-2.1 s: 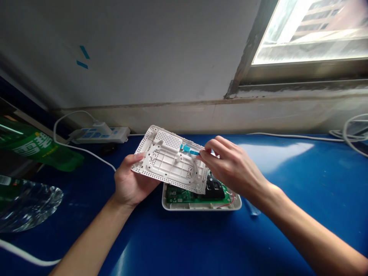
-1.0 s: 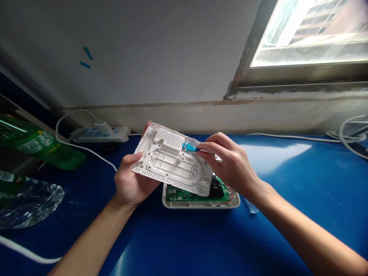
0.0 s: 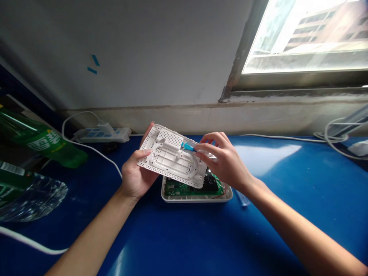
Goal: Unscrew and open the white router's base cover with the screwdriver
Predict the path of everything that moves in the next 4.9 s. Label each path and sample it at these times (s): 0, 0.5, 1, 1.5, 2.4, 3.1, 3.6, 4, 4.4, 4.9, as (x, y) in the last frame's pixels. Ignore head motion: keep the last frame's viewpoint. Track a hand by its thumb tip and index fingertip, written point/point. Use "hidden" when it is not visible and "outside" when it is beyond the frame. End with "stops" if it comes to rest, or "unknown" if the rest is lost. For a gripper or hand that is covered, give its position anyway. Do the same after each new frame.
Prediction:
white perforated router base cover: (174, 156) (173, 151) (172, 150) (184, 154) (188, 154) (193, 167) (195, 175) (198, 178) stops
left hand: (151, 147)/(153, 125) (153, 150)/(148, 123) (154, 151)/(147, 123) (164, 155)/(166, 137) (152, 141)/(161, 132) (174, 160)/(166, 134) (174, 158)/(175, 155) (176, 160)/(179, 159) (178, 162)/(181, 162) (178, 162)/(179, 166)
right hand: (198, 152)/(195, 151) (211, 161)/(209, 141) (209, 162)/(208, 142) (213, 158)/(210, 150) (223, 158)/(223, 160) (215, 196)/(209, 147) (215, 199)/(205, 158) (218, 203)/(205, 161) (214, 202)/(204, 166) (211, 200)/(205, 168)

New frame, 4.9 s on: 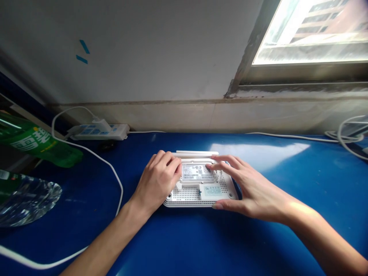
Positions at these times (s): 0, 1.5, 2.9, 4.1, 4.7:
white router body with circuit board: (199, 205) (208, 201) (200, 200) (202, 200) (199, 201)
clear-handled screwdriver with red collar: hidden (253, 176) (255, 158) (260, 167) (281, 170)
left hand: (179, 163)/(180, 167) (214, 169)/(214, 157) (223, 157)/(221, 154) (235, 164)/(225, 145) (227, 185)/(227, 165)
right hand: (215, 206)/(208, 169) (248, 180)/(247, 171) (253, 161)/(246, 155) (249, 170)/(243, 167) (273, 172)/(265, 172)

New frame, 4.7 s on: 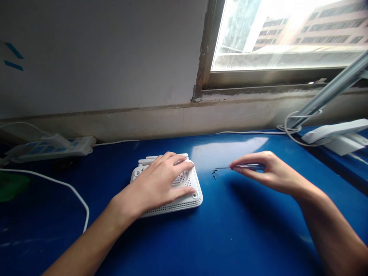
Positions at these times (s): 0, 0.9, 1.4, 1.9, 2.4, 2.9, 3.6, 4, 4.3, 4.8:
white router body with circuit board: (171, 210) (169, 217) (167, 217) (169, 215) (169, 216) (169, 216) (169, 216) (169, 216) (169, 216) (167, 213)
clear-handled screwdriver with red collar: (238, 166) (222, 171) (218, 174) (204, 167) (190, 161) (195, 158) (193, 159) (196, 157) (197, 160) (197, 157)
small dark screw: (215, 170) (195, 171) (193, 174) hidden hidden hidden hidden hidden hidden hidden
left hand: (195, 189)/(196, 168) (182, 222)/(193, 163) (166, 223)/(186, 164) (173, 222)/(180, 166) (175, 220)/(179, 175) (175, 222)/(180, 173) (174, 222)/(180, 172) (175, 221)/(181, 170) (174, 221)/(181, 172) (171, 216)/(181, 169)
right hand: (234, 169)/(230, 169) (220, 174)/(214, 173) (212, 176)/(205, 177) unknown

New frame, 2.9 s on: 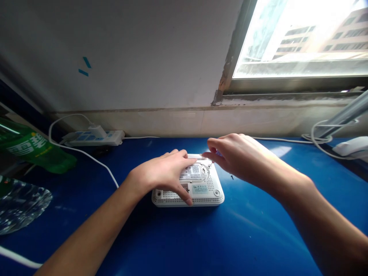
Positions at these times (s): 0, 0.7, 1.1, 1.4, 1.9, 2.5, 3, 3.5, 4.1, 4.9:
clear-handled screwdriver with red collar: (216, 154) (215, 154) (217, 153) (219, 155) (218, 153) (219, 150) (214, 149) (211, 147) (212, 148) (217, 149)
left hand: (196, 208)/(199, 168) (196, 208)/(199, 167) (196, 207)/(200, 165) (196, 207)/(200, 167) (192, 203)/(200, 165) (192, 204)/(202, 165) (198, 204)/(201, 160) (198, 205)/(201, 161) (193, 201)/(199, 163) (192, 200)/(201, 162)
right hand: (206, 156)/(214, 156) (208, 154)/(205, 151) (206, 154)/(212, 155) (214, 157)/(206, 151) (208, 153)/(213, 153) (207, 154)/(207, 150) (207, 153)/(208, 150) (203, 149)/(202, 143) (210, 149)/(197, 134) (206, 152)/(211, 148)

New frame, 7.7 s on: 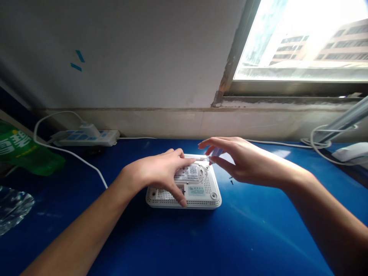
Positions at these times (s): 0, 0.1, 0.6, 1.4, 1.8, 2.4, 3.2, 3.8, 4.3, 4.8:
clear-handled screwdriver with red collar: (215, 155) (214, 154) (215, 155) (216, 155) (216, 156) (209, 162) (215, 157) (220, 153) (251, 166) (258, 171)
right hand: (208, 157)/(200, 150) (209, 157)/(199, 150) (210, 159)/(201, 150) (211, 160)/(208, 160) (206, 161)/(213, 162) (212, 162)/(216, 164) (212, 162)/(211, 168) (221, 155)/(213, 160) (246, 169)/(240, 168) (253, 177)/(249, 174)

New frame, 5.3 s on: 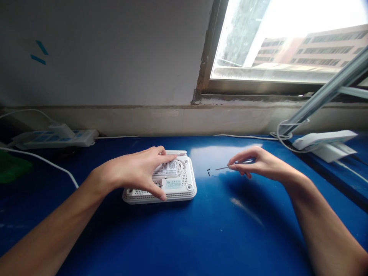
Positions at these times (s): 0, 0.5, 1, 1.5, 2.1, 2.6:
white perforated router base cover: (163, 179) (171, 175) stops
white router body with circuit board: (161, 200) (172, 194) (175, 193) stops
clear-handled screwdriver with red collar: (235, 165) (230, 163) (228, 159) (220, 165) stops
small dark screw: (208, 169) (208, 169) (207, 162) (198, 169) stops
left hand: (168, 200)/(176, 156) (179, 191)/(179, 152) (185, 187)/(179, 149) stops
right hand: (230, 169)/(228, 169) (223, 166)/(223, 168) (224, 162)/(221, 161) (214, 170)/(212, 169) (214, 170)/(211, 170) (212, 169)/(209, 170)

